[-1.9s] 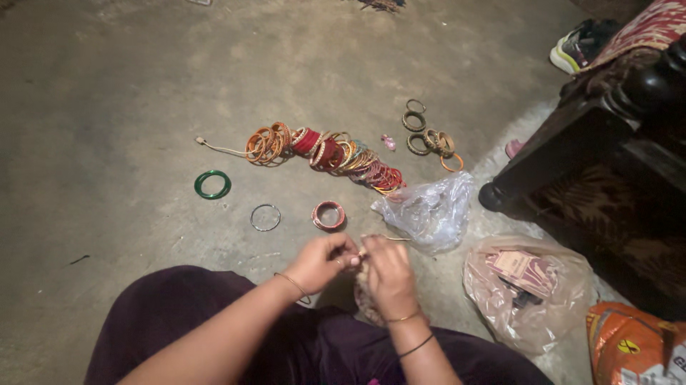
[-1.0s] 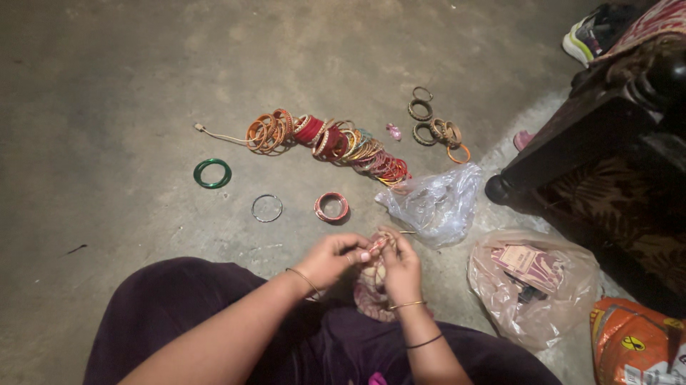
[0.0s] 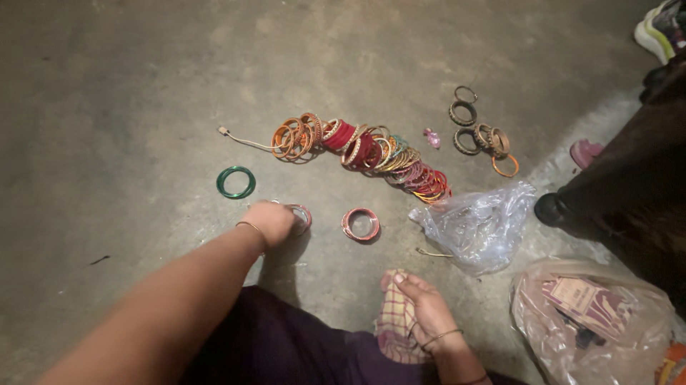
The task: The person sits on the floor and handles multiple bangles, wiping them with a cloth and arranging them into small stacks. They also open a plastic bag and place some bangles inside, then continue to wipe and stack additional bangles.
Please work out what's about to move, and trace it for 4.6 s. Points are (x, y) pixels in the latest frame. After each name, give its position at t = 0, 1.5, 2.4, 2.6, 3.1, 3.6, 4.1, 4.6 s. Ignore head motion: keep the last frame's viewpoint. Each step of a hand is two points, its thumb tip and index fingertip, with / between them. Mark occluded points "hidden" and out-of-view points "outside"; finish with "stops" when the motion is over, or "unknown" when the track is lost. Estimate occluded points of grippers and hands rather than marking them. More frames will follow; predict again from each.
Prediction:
thin red bangle: (361, 222) (368, 223) (409, 281) (404, 280) (409, 276) (376, 235) (294, 216) (296, 216)
left hand: (287, 227)/(287, 229) (358, 228)/(361, 222) (402, 285)/(402, 277) (403, 286)/(405, 274) (399, 281)/(404, 275) (368, 252)/(372, 242) (286, 222)/(282, 224) (286, 227)/(291, 222)
right hand: (399, 277)/(387, 278) (407, 269)/(397, 262) (413, 272)/(404, 267) (419, 272)/(417, 260) (421, 275)/(419, 256) (391, 283)/(379, 282) stops

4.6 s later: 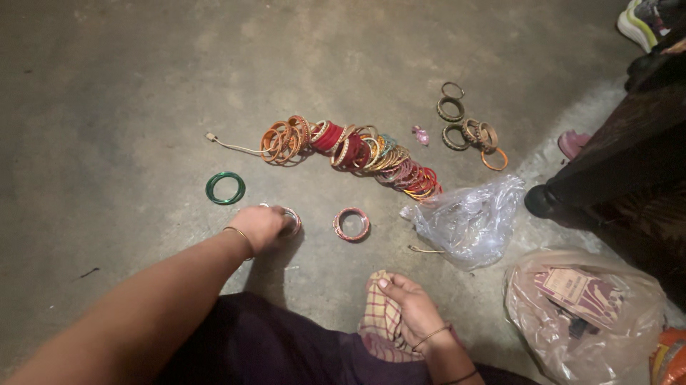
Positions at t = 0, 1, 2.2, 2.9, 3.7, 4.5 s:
checkered cloth: (382, 319) (387, 316) (396, 310) (378, 317) stops
thin red bangle: (350, 224) (360, 219) (401, 283) (370, 234) (287, 219) (280, 222)
left hand: (277, 232)/(282, 226) (349, 228)/(352, 222) (388, 281)/(392, 265) (368, 246)/(372, 237) (276, 229)/(272, 232) (341, 233)/(348, 230)
right hand: (384, 281)/(373, 282) (389, 274)/(383, 269) (413, 270)/(413, 256) (385, 283)/(372, 284) (383, 279)/(372, 278) (382, 276)/(372, 274)

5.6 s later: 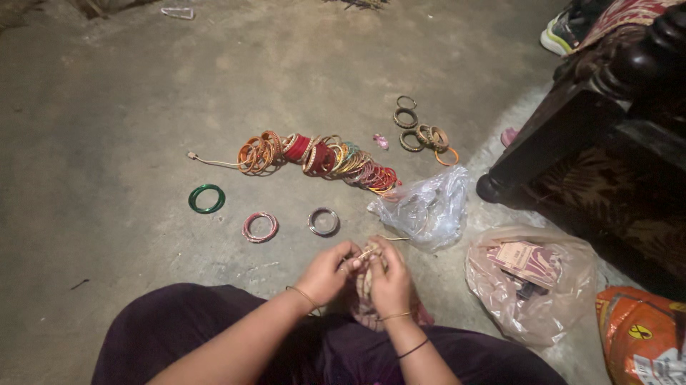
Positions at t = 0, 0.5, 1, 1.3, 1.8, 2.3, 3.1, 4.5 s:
checkered cloth: (366, 292) (365, 302) (358, 300) (358, 303) (355, 309) (355, 307) (353, 303) (359, 297)
thin red bangle: (363, 257) (364, 253) (364, 248) (293, 215) (265, 226) (264, 227) stops
thin silver bangle: (324, 220) (324, 220) (324, 220) (324, 220) (324, 220) (324, 220) (322, 218) (354, 257)
left hand: (359, 262)/(359, 259) (361, 263)/(366, 256) (361, 267)/(366, 261) (295, 228)/(292, 226) (248, 238)/(253, 238) (251, 243)/(258, 236) (316, 235)/(322, 233) (353, 262)/(355, 264)
right hand: (376, 257)/(376, 242) (381, 255)/(379, 240) (359, 270)/(349, 268) (357, 271)/(350, 272) (355, 275)/(347, 273) (355, 274)/(345, 274) (352, 271)/(344, 270) (365, 258)/(366, 241)

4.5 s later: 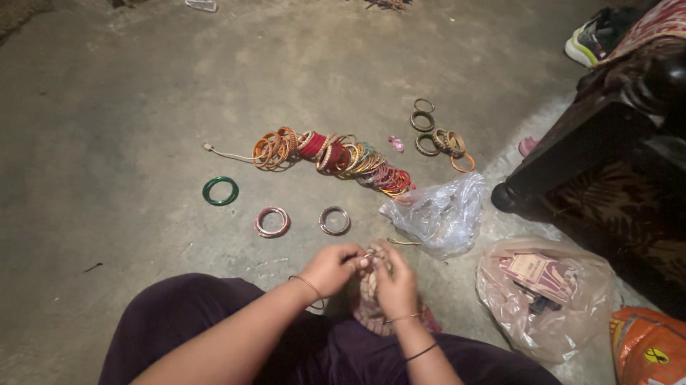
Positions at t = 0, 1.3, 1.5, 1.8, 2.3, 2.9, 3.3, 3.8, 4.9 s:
checkered cloth: (369, 297) (361, 307) (361, 307) (359, 307) (359, 302) (360, 292) (374, 294) (375, 298) (363, 306)
thin silver bangle: (368, 258) (278, 223) (278, 222) (274, 221) (274, 221) (274, 221) (274, 221) (274, 221) hidden
thin silver bangle: (334, 220) (334, 220) (334, 220) (334, 220) (340, 217) (354, 251) (378, 260) (372, 262) (274, 217)
left hand: (365, 262)/(367, 264) (267, 231)/(267, 230) (267, 234)/(269, 231) (308, 235)/(315, 231) (333, 232)/(337, 230) (354, 259)/(355, 255) (369, 267)/(374, 263) (370, 265)/(376, 271) (259, 225)/(262, 226)
right hand: (377, 259)/(378, 243) (360, 278)/(352, 279) (360, 277)/(352, 278) (358, 276)/(351, 276) (359, 270)/(351, 270) (369, 264)/(363, 243) (383, 265)/(377, 257) (385, 261)/(383, 251) (370, 275)/(364, 268)

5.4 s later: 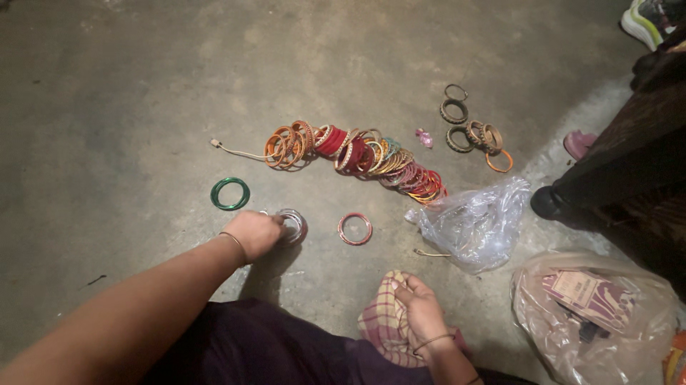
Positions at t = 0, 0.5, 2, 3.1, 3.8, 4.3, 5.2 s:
checkered cloth: (387, 320) (386, 320) (391, 318) (382, 328) (387, 320) (382, 314) (401, 307)
thin red bangle: (355, 228) (355, 228) (384, 269) (386, 273) hidden hidden (310, 263)
thin silver bangle: hidden hidden (358, 230) (358, 230) (358, 230) (360, 223) (407, 293)
left hand: (271, 236)/(276, 236) (274, 239)/(276, 239) (377, 269)/(378, 269) (388, 289)/(385, 286) (321, 261)/(321, 256) (350, 235)/(351, 233) (395, 291)/(398, 288)
right hand: (395, 287)/(387, 277) (392, 286)/(385, 278) (402, 277)/(396, 255) (385, 296)/(374, 292) (390, 280)/(385, 278) (388, 276)/(387, 268) (410, 267)/(403, 256)

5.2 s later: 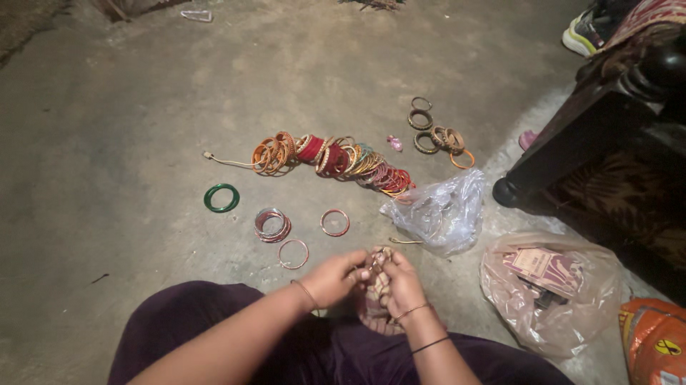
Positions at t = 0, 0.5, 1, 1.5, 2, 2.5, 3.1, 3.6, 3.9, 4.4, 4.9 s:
checkered cloth: (376, 293) (369, 292) (370, 304) (368, 302) (372, 299) (367, 298) (363, 291) (377, 298) (374, 304) stops
thin silver bangle: (372, 266) (365, 255) (373, 248) (366, 254) (293, 250) hidden hidden (298, 264) (298, 264) (298, 264) hidden
thin red bangle: (334, 222) (334, 222) (334, 222) (334, 222) (334, 222) (334, 219) (328, 221) (369, 266) (366, 266) (369, 258) (301, 246)
left hand: (368, 274)/(370, 272) (359, 254)/(366, 263) (366, 261)/(376, 257) (361, 268)/(373, 255) (299, 260)/(300, 260) (330, 236)/(329, 237) (329, 230)/(329, 229) (365, 269)/(372, 269) (360, 270)/(361, 265) (361, 263)/(370, 264) (300, 255)/(300, 254)
right hand: (382, 257)/(376, 248) (376, 255)/(377, 241) (376, 264)/(368, 253) (372, 266)/(366, 258) (383, 258)/(380, 256) (377, 258)/(375, 256) (373, 256)/(378, 239) (381, 264)/(376, 252) (381, 267)/(378, 253) (364, 277)/(358, 270) (375, 268)/(370, 265)

